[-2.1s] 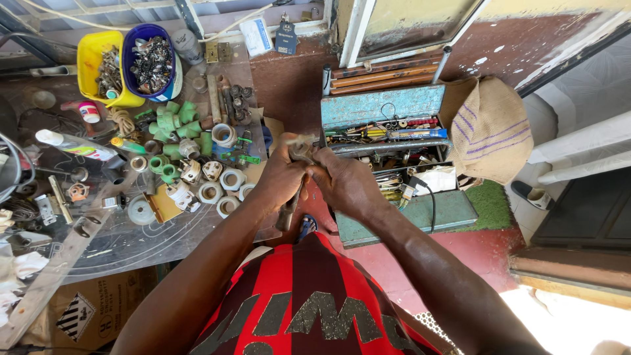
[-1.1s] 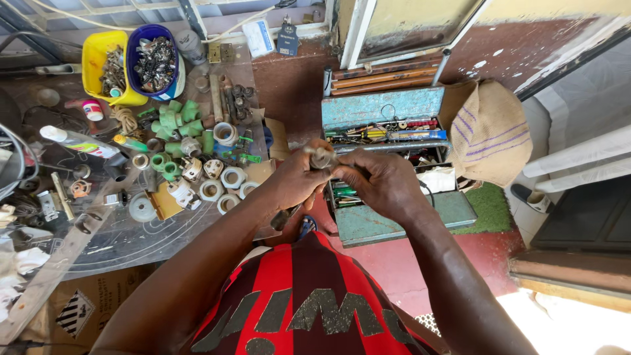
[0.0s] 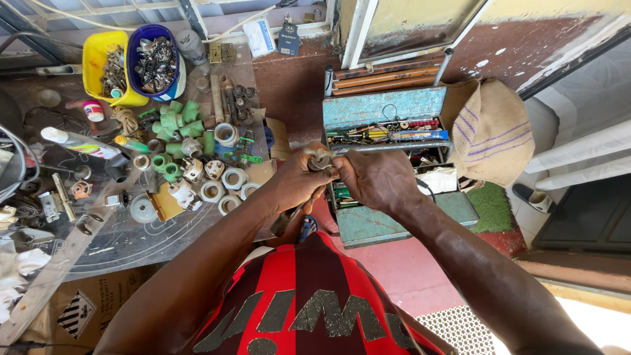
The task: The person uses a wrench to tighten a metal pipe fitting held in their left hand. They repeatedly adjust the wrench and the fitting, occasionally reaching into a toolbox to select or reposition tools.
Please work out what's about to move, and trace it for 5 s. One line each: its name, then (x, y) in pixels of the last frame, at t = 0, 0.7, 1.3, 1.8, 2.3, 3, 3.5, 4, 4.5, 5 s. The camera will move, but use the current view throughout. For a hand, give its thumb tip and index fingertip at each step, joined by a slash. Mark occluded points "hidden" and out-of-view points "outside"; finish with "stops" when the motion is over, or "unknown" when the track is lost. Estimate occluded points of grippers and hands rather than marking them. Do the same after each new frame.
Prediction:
metal tap fitting with T-handle: (308, 179) (295, 183) (304, 219) (297, 161) (304, 161) (306, 157) (299, 147) (307, 174) (307, 159) (307, 156)
open-ended steel wrench: (341, 164) (336, 159) (337, 147) (334, 156) (320, 161) (321, 157) (317, 154) (342, 173) (326, 161) (322, 158)
left hand: (337, 168)/(331, 168) (326, 176)/(324, 168) (331, 237)/(339, 228) (323, 140)/(316, 136) (324, 136)/(315, 129) (327, 134)/(315, 122) (321, 130)/(307, 123) (333, 179)/(333, 162) (335, 138)/(323, 129) (331, 133)/(318, 125)
right hand: (336, 160)/(351, 170) (332, 163)/(345, 162) (346, 147)/(355, 148) (344, 154)/(326, 169) (325, 155)/(310, 171) (325, 152)/(310, 163) (320, 151)/(312, 174) (341, 176)/(350, 198) (331, 163)/(320, 182) (327, 157)/(317, 178)

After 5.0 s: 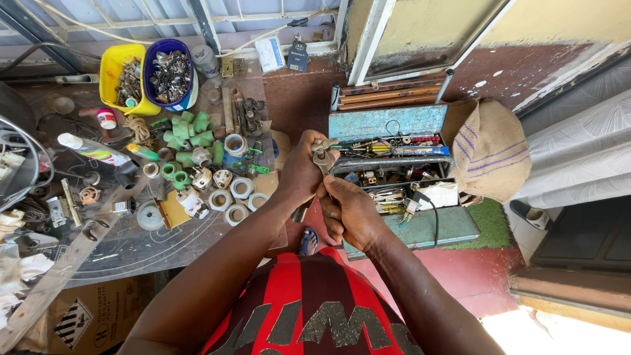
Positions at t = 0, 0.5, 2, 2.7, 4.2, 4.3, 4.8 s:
metal tap fitting with T-handle: (313, 175) (312, 172) (309, 171) (310, 180) (301, 196) (300, 195) (298, 173)
open-ended steel wrench: (327, 177) (326, 175) (323, 182) (325, 179) (352, 180) (350, 173) (334, 172)
left hand: (336, 153)/(324, 145) (335, 148)/(325, 145) (323, 152)/(315, 142) (341, 155)/(331, 148) (338, 198)/(333, 196) (338, 198)/(335, 198) (321, 151)/(316, 153)
right hand: (332, 177)/(322, 197) (331, 173)/(318, 192) (323, 166)/(310, 189) (325, 171)/(336, 202) (352, 176)/(363, 199) (360, 170)/(359, 190) (350, 172)/(337, 195)

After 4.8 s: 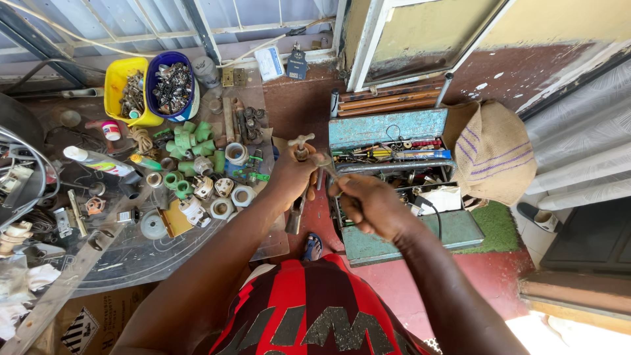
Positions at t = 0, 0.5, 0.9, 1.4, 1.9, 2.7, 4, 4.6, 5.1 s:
metal tap fitting with T-handle: (299, 179) (311, 176) (312, 173) (310, 163) (304, 158) (314, 160) (323, 167) (308, 206) (307, 211)
open-ended steel wrench: (334, 177) (324, 181) (325, 180) (311, 185) (300, 186) (321, 176) (336, 175) (343, 192) (348, 187)
left hand: (321, 158)/(316, 160) (329, 152)/(315, 145) (330, 149)/(317, 142) (318, 148)/(313, 140) (318, 151)/(305, 134) (333, 151)/(321, 138) (334, 167)/(322, 149) (338, 196)/(335, 183) (330, 219)/(340, 217)
right hand: (349, 178)/(337, 200) (330, 179)/(316, 195) (328, 176)/(314, 188) (315, 177)/(299, 183) (308, 178)/(284, 190) (320, 179)/(309, 198) (334, 174)/(330, 202) (333, 197)/(349, 203) (343, 192)/(355, 192)

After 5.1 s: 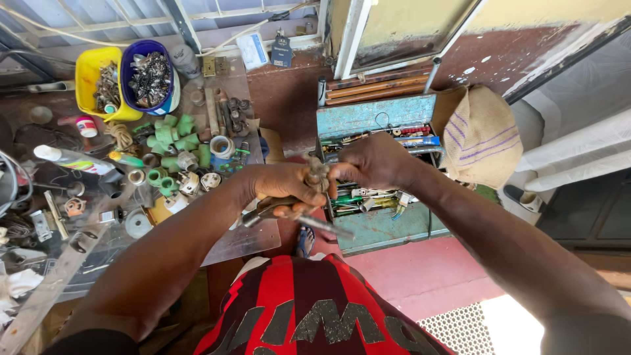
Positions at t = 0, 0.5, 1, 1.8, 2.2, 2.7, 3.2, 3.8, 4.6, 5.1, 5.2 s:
metal tap fitting with T-handle: (296, 195) (293, 180) (301, 182) (308, 177) (308, 177) (302, 187) (309, 193) (309, 181) (304, 177) (305, 200) (307, 203)
open-ended steel wrench: (337, 170) (329, 165) (322, 169) (322, 163) (325, 162) (349, 176) (366, 162) (332, 166) (338, 160) (349, 175) (350, 178)
left hand: (320, 203)/(330, 200) (316, 155)/(312, 153) (312, 160)/(303, 146) (322, 153)/(304, 143) (326, 149)/(311, 142) (333, 184)/(339, 172) (337, 207)/(346, 200) (324, 159)/(317, 148) (327, 158)/(322, 143) (331, 219)/(341, 216) (330, 225)/(342, 224)
right hand: (333, 175)/(344, 175) (334, 171)/(330, 167) (324, 172)/(328, 167) (322, 165)/(327, 160) (322, 162)/(327, 159) (342, 193)/(342, 177) (376, 169)/(367, 160) (334, 173)/(334, 166) (333, 169)/(334, 165) (357, 182)/(345, 174) (363, 178)/(347, 175)

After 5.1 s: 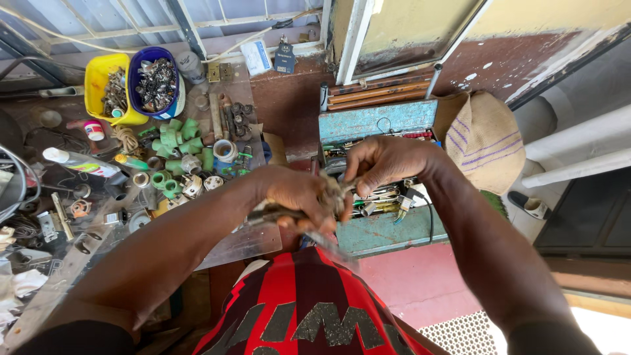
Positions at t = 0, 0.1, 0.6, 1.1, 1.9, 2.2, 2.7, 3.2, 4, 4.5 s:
metal tap fitting with T-handle: (308, 207) (309, 211) (298, 184) (309, 190) (297, 203) (312, 207) (299, 188) (305, 191) (303, 187) (300, 188)
open-ended steel wrench: (351, 183) (352, 187) (354, 155) (329, 173) (344, 179) (348, 180) (339, 179) (327, 172) (325, 170) (339, 167)
left hand: (332, 226)/(343, 224) (332, 232)/(344, 232) (324, 166)/(320, 162) (324, 170)/(318, 160) (327, 216)/(337, 208) (334, 228)/(347, 223) (322, 167)/(319, 164) (324, 171)/(319, 164) (317, 165)/(309, 153) (328, 178)/(327, 164)
right hand: (359, 191)/(347, 183) (365, 187)/(349, 184) (363, 162)/(354, 156) (335, 179)/(328, 173) (352, 182)/(341, 180) (352, 173)/(361, 177) (356, 181)/(344, 176) (339, 175)/(328, 171) (333, 173)/(325, 170) (340, 170)/(336, 169)

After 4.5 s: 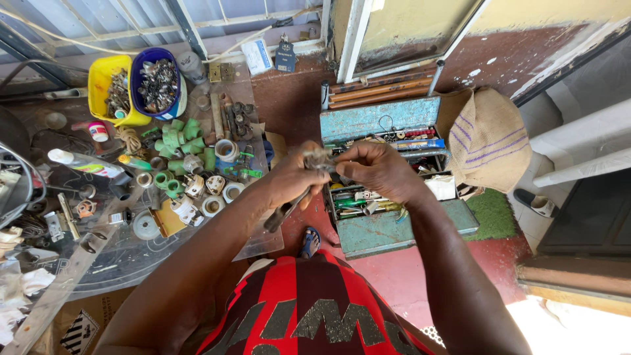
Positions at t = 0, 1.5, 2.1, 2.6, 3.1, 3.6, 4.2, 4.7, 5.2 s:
metal tap fitting with T-handle: (300, 188) (304, 184) (310, 184) (307, 180) (310, 181) (308, 182) (308, 183) (305, 180) (323, 177)
open-ended steel wrench: (338, 166) (340, 179) (324, 167) (321, 163) (333, 156) (331, 165) (331, 163) (332, 160) (346, 162)
left hand: (328, 177)/(327, 164) (321, 162)/(316, 154) (322, 152)/(315, 150) (318, 147)/(309, 143) (326, 152)/(317, 147) (327, 154)/(317, 149) (327, 154)/(320, 150) (328, 150)/(317, 149) (336, 186)/(326, 173)
right hand: (339, 170)/(335, 169) (353, 183)/(337, 171) (337, 177)/(321, 166) (334, 167)/(321, 162) (348, 161)/(339, 155) (349, 173)/(340, 167) (347, 169)/(339, 162) (360, 162)/(348, 164) (354, 130)/(360, 149)

